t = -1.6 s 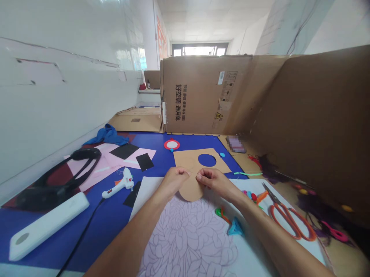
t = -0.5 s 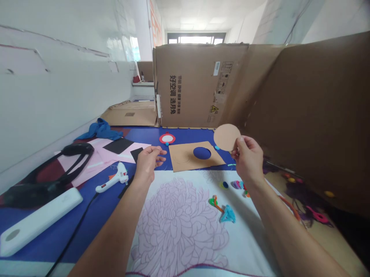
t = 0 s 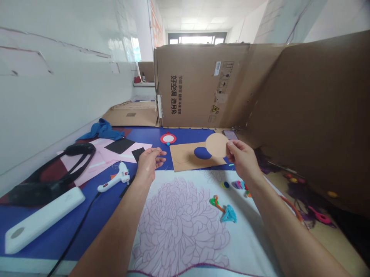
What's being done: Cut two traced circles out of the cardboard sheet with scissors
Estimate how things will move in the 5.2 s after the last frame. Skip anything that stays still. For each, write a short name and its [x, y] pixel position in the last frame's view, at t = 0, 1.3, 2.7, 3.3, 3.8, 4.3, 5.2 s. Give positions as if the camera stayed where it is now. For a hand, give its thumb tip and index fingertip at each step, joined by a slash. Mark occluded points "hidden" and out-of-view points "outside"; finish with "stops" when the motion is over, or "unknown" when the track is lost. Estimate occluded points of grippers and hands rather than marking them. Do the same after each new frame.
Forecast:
round cardboard disc: [218, 145] [202, 182] stops
cardboard sheet with circular hole: [195, 156] [195, 156] [195, 156] [186, 153] [188, 141] [196, 146] [163, 130]
red-handled scissors: [290, 206] [290, 206] [290, 206] [290, 206] [290, 206] [290, 206] [275, 197]
left hand: [162, 148]/[160, 151] [161, 149]/[160, 151] [171, 158]/[169, 156] [173, 158]/[173, 154] [181, 158]/[177, 151] [180, 156]/[180, 153] [167, 146]/[163, 135]
right hand: [226, 142]/[227, 146] [204, 170]/[206, 174] [220, 160]/[220, 158] [219, 156]/[218, 151] [205, 153]/[207, 154] [213, 150]/[213, 151] unknown

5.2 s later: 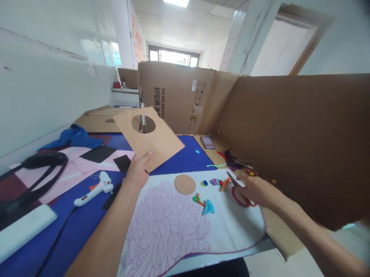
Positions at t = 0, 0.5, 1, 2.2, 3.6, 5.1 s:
red-handled scissors: [238, 186] [238, 185] [236, 170] [184, 169] [185, 169] [187, 167]
left hand: [154, 152]/[149, 142] [154, 154]/[151, 146] [154, 153]/[150, 145] [158, 154]/[151, 145] [161, 156]/[155, 146] [167, 154]/[157, 145]

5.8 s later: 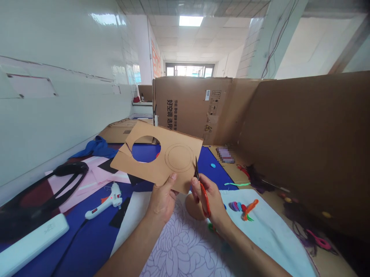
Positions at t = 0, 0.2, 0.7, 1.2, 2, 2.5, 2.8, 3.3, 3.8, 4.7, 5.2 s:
cardboard sheet with circular hole: [160, 156] [159, 156] [159, 157] [158, 156] [153, 153] [151, 151] [150, 152] [149, 152] [155, 154] stops

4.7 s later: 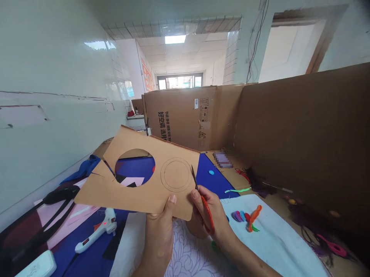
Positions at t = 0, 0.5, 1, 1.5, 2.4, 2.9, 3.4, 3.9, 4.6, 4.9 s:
cardboard sheet with circular hole: [145, 172] [146, 172] [146, 171] [147, 171] [148, 170] [148, 170] [149, 168] [149, 166] stops
left hand: [174, 192]/[160, 180] [174, 192]/[161, 180] [175, 192]/[161, 181] [175, 193]/[163, 181] [175, 192]/[162, 180] [175, 194]/[164, 181] [175, 192]/[162, 177] [176, 193]/[165, 176] stops

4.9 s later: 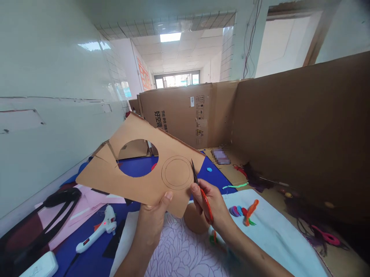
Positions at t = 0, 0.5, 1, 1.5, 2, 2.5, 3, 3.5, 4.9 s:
left hand: [173, 191]/[163, 175] [168, 189]/[157, 176] [169, 188]/[154, 175] [167, 188]/[155, 174] [168, 189]/[158, 175] [170, 189]/[160, 174] [170, 189]/[162, 175] stops
right hand: [190, 182]/[195, 197] [187, 183]/[189, 195] [186, 182]/[187, 195] [184, 185]/[187, 195] [187, 184]/[192, 197] stops

